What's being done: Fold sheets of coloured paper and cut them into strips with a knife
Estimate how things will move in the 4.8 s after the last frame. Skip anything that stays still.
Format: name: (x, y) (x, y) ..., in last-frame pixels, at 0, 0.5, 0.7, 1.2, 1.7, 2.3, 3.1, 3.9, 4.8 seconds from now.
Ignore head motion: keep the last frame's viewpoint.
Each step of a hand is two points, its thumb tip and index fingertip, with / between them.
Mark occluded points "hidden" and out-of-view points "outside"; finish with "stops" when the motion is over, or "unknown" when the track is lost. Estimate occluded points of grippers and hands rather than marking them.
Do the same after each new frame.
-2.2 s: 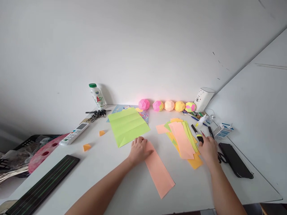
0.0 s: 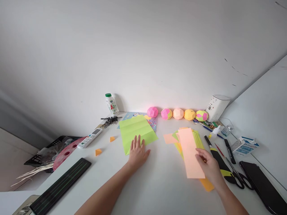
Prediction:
wide peach paper strip: (191, 153) (197, 153) stops
creased green paper sheet: (137, 133) (152, 170) (152, 173) (152, 173) (154, 178) (145, 190) (137, 187) (143, 184) (141, 182)
left hand: (150, 149)/(146, 141) (166, 179)/(168, 163) (164, 180)/(162, 159) (161, 165)/(161, 155) outside/(175, 181) outside/(158, 213) (143, 141)/(142, 143) (147, 153)/(151, 153) (161, 162)/(161, 153)
right hand: (197, 154)/(194, 151) (180, 169)/(175, 165) (171, 184)/(168, 170) (168, 185)/(165, 169) (177, 172)/(168, 163) (170, 189)/(164, 177) (175, 169)/(172, 164) (163, 214)/(159, 179) outside/(186, 202)

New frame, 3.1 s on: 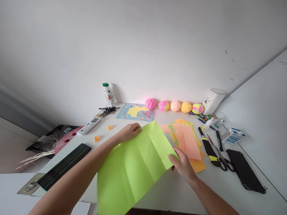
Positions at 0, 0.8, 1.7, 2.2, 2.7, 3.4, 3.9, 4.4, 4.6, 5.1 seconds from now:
black and yellow utility knife: (209, 149) (209, 149) (209, 149) (211, 145) (185, 212) (186, 201) (182, 200) (184, 201) (183, 198) (180, 187)
left hand: (141, 129)/(139, 132) (143, 140)/(147, 140) (156, 149)/(157, 141) (155, 147)/(158, 146) (154, 147)/(158, 145) (156, 153)/(157, 147) (162, 161)/(160, 145) (164, 171)/(160, 145) stops
right hand: (168, 154)/(166, 150) (156, 190)/(154, 163) (183, 190)/(176, 180) (214, 153)/(213, 146) outside/(192, 211) outside/(192, 207) outside/(186, 207) outside/(189, 208) outside/(186, 204) (196, 208)/(183, 191)

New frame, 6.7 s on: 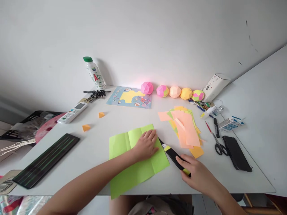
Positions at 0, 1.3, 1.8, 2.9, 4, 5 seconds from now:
black and yellow utility knife: (174, 156) (167, 141) (172, 131) (208, 132) stops
creased green paper sheet: (136, 158) (136, 161) (137, 160) (133, 158) (134, 161) (146, 158)
green paper strip: hidden hidden hidden (160, 157) (160, 151) (191, 127)
left hand: (160, 148)/(157, 135) (159, 148)/(155, 130) (158, 148)/(155, 130) (141, 130)/(147, 122) (147, 129)/(146, 130) (151, 143)/(150, 128)
right hand: (185, 168)/(175, 158) (177, 153)/(168, 144) (179, 139)/(174, 131) (160, 146)/(158, 137) (163, 147)/(162, 136) (168, 143)/(166, 136)

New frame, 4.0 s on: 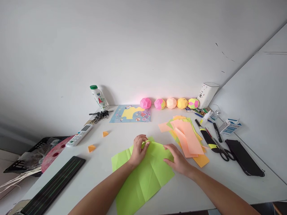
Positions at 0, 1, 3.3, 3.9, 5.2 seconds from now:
black and yellow utility knife: (208, 137) (208, 137) (208, 137) (205, 133) (180, 195)
creased green paper sheet: (138, 177) (150, 173) (145, 170) (141, 161) (141, 159)
green paper strip: (162, 162) (189, 134) stops
left hand: (148, 141)/(147, 143) (154, 156)/(152, 140) (151, 148)/(151, 140) (152, 150)/(151, 142) (150, 147)/(152, 141)
right hand: (166, 158)/(163, 147) (170, 154)/(167, 146) (181, 169)/(184, 170) (200, 138)/(202, 134) (198, 207)/(185, 194)

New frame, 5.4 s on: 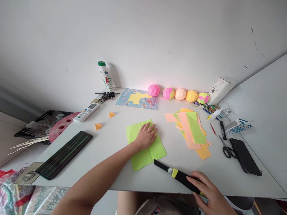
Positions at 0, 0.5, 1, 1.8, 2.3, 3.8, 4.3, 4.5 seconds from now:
black and yellow utility knife: (182, 177) (181, 178) (181, 178) (181, 174) (180, 175) (178, 161) (181, 170) (179, 164)
creased green paper sheet: (145, 144) (145, 144) (145, 144) (144, 144) hidden (144, 144) (148, 153) (148, 152)
left hand: (156, 135)/(157, 129) (156, 135)/(157, 129) (156, 135)/(157, 129) (161, 143)/(158, 133) unknown
right hand: (197, 191)/(185, 178) (196, 191)/(185, 179) (196, 191)/(185, 179) (192, 191)/(182, 175) (190, 192)/(181, 177) (186, 172)/(177, 162) (193, 187)/(182, 173) (189, 177)/(179, 166)

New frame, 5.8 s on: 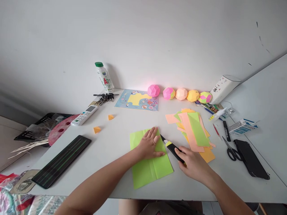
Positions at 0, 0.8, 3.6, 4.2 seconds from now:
black and yellow utility knife: (174, 150) (169, 138) (216, 137) (216, 137)
creased green paper sheet: (150, 157) (150, 157) (154, 154) (162, 149)
green paper strip: hidden hidden (179, 130) (194, 127)
right hand: (182, 159)/(174, 150) (174, 146)/(168, 138) (189, 140)/(185, 130) (188, 138)/(185, 136)

